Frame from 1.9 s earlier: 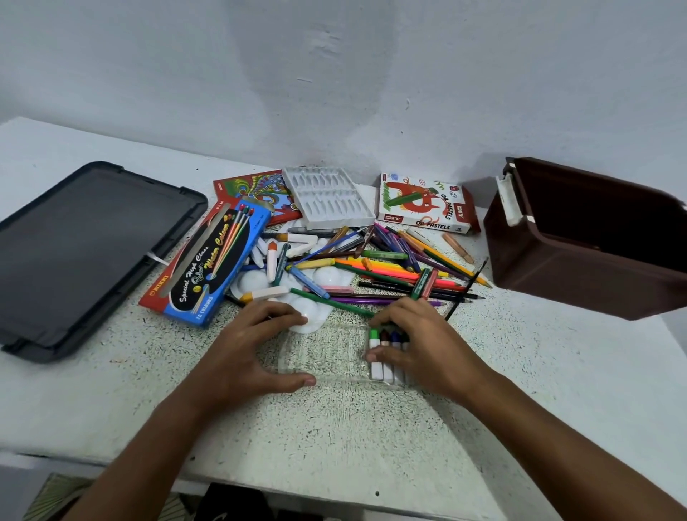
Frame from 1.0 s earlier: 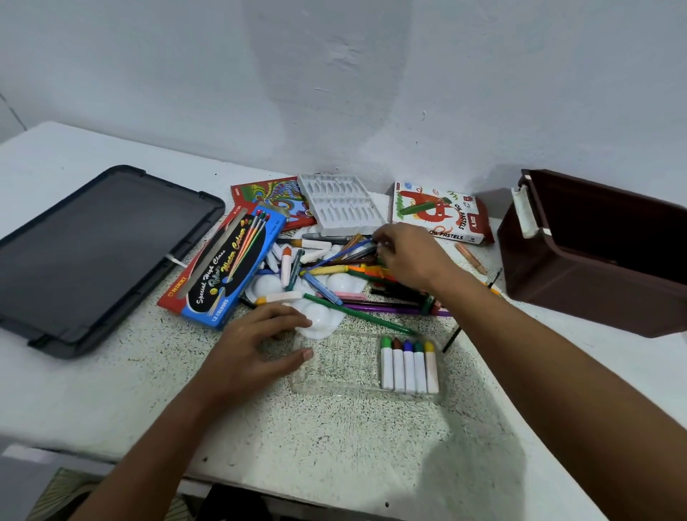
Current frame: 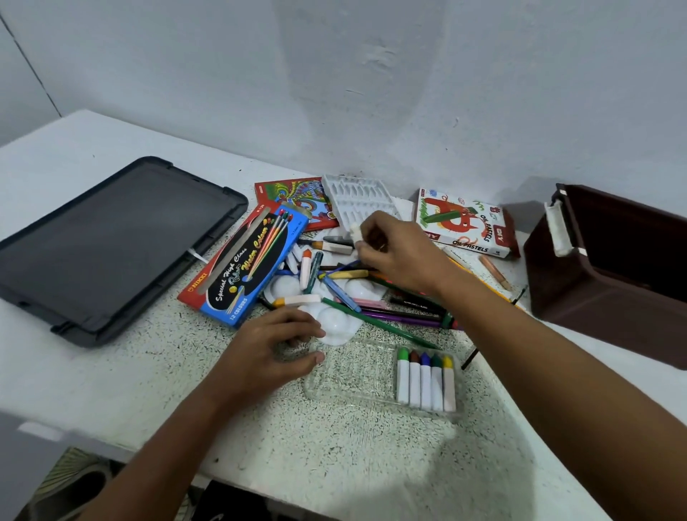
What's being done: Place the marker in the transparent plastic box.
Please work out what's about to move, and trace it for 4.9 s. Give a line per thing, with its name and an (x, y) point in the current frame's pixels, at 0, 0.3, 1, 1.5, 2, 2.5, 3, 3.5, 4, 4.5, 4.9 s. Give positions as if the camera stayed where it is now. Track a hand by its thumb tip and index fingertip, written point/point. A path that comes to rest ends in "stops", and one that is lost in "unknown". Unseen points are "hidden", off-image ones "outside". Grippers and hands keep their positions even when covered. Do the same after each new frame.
white-tipped marker: (357, 237) (395, 274) (399, 353) (396, 376) stops
yellow-orange-tipped marker: (297, 300) (297, 300) (297, 300) (297, 300) (297, 300) (297, 300) (297, 300) (308, 299) (358, 341) (378, 375) (380, 383)
left hand: (326, 358)/(326, 336) (326, 359)/(328, 336) (336, 400)/(336, 342) (337, 400)/(336, 344) (336, 401)/(337, 343) (335, 396)/(335, 343) (307, 330)/(308, 319) (285, 300)/(290, 287) (345, 339)/(353, 326) (365, 366)/(386, 361) (372, 374)/(385, 369)
right hand: (356, 243)/(362, 238) (395, 275)/(384, 251) (396, 350)/(389, 318) (392, 369)/(382, 339) (389, 377)/(382, 339) (422, 426)/(435, 349) (427, 417)/(450, 350) (418, 421)/(443, 353) stops

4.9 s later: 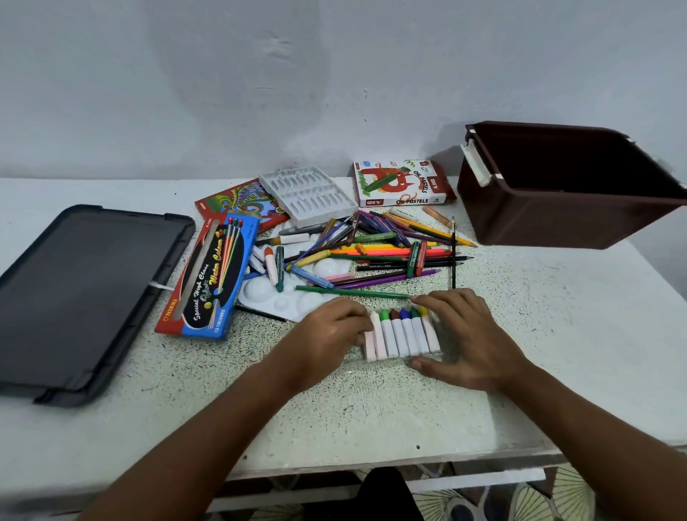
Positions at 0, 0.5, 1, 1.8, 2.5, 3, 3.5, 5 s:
red-orange-tipped marker: (270, 265) (270, 265) (270, 255) (288, 245) (357, 327) (358, 338) stops
black-tipped marker: hidden hidden hidden hidden (256, 264) (256, 264) (256, 264) (349, 340)
left hand: (359, 336)/(369, 328) (363, 328)/(364, 323) (274, 250)/(268, 231) (294, 247)/(301, 230) (351, 313)/(356, 296) (362, 320)/(361, 312) (338, 291)/(340, 280) (340, 344)/(342, 339)

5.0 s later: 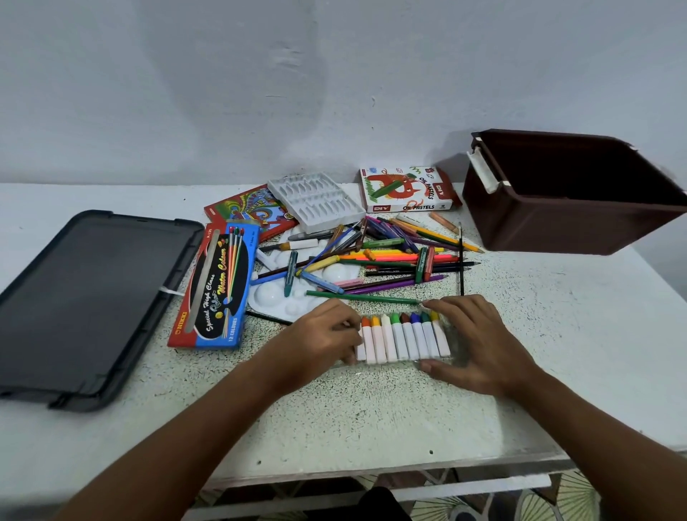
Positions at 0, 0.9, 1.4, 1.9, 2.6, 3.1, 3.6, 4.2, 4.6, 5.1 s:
blue-tipped marker: (265, 259) hidden hidden hidden (345, 347) (347, 348) (346, 342) stops
left hand: (351, 349)/(353, 344) (283, 275)/(296, 265) (264, 259)/(268, 249) (321, 277)/(322, 271) (330, 340)/(352, 331) (335, 351)/(350, 336) (334, 357)/(350, 343) (339, 347)/(346, 342) (288, 237)/(294, 231) (289, 241)/(291, 236)

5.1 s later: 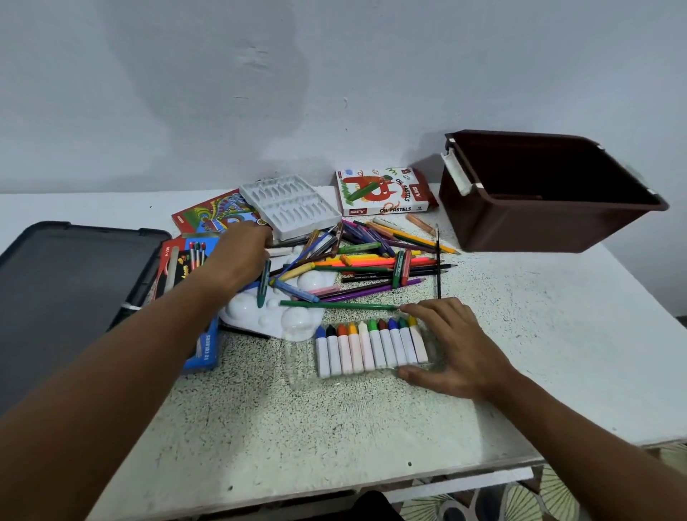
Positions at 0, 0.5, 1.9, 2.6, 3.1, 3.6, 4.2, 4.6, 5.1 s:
ochre-tipped marker: (277, 251) (301, 300) (309, 371) (300, 369) stops
dark red-tipped marker: hidden hidden hidden hidden hidden hidden (208, 297) (282, 356) (289, 385)
blue and red water colour box: (188, 285) (188, 285) (188, 285) (174, 298) (178, 242) (164, 272) stops
left hand: (262, 249)/(264, 243) (285, 290)/(298, 285) (308, 350)/(316, 349) (237, 317)/(197, 265) (209, 264)/(197, 212) (213, 288)/(217, 270) (220, 292)/(220, 275) (281, 329)/(298, 327) (285, 349)/(309, 353)

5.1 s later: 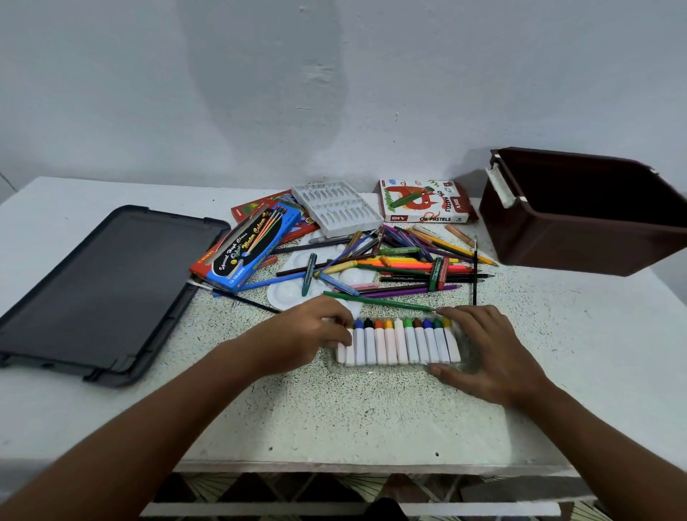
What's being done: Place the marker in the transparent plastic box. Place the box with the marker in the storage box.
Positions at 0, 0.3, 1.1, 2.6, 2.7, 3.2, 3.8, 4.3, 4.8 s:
transparent plastic marker tray: (395, 345) (395, 345) (395, 345) (395, 328) (396, 312) (454, 184) (468, 182) (461, 186) hidden
dark red-tipped marker: (341, 350) (339, 350) (339, 344) (334, 313) (334, 313) (334, 313) (334, 313) hidden hidden
blue and red water colour box: (247, 245) (247, 245) (247, 245) (256, 224) (259, 218) (302, 205) (316, 190) (348, 182) (400, 176)
left hand: (326, 334)/(347, 340) (337, 346)/(343, 338) (342, 345)/(342, 331) (280, 253)/(254, 203) (284, 252)/(258, 190) (309, 254)/(309, 179) (317, 241)/(323, 152) (350, 234)/(350, 136) (391, 231)/(388, 135)
right hand: (431, 367)/(437, 311) (431, 367)/(436, 311) (432, 367)/(437, 311) (418, 358)/(406, 291) (422, 342)/(412, 278) (478, 228)/(491, 153) (497, 221)/(494, 136) (455, 217)/(462, 116) (452, 210)/(474, 112)

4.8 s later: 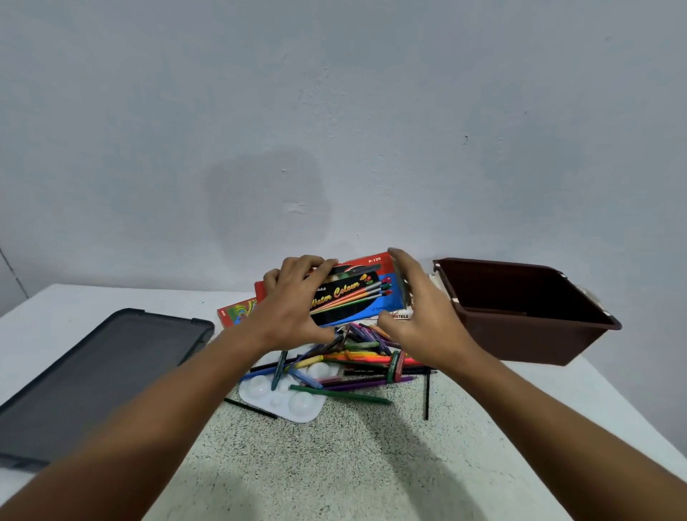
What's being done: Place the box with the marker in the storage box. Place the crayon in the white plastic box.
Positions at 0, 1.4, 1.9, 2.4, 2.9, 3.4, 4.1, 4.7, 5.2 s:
blue and red water colour box: (333, 292) (489, 245) (513, 232) (496, 300) (490, 308) (481, 302) stops
white plastic crayon tray: (313, 307) (313, 307) (313, 307) (313, 307) (313, 307) (313, 307) (313, 307) (315, 288) (319, 322)
left hand: (337, 330)/(335, 259) (486, 278)/(464, 224) (504, 258)/(481, 210) (478, 318)/(463, 281) (465, 312)/(460, 306) (418, 279)/(420, 275) (285, 314)/(280, 313) (293, 305)/(294, 286) (288, 311)/(294, 305)
right hand: (378, 314)/(387, 248) (526, 242)/(522, 236) (542, 231)/(543, 230) (518, 301)/(529, 287) (512, 320)/(505, 307) (470, 289)/(471, 283) (354, 310)/(353, 303) (342, 306)/(342, 301) (352, 336)/(351, 343)

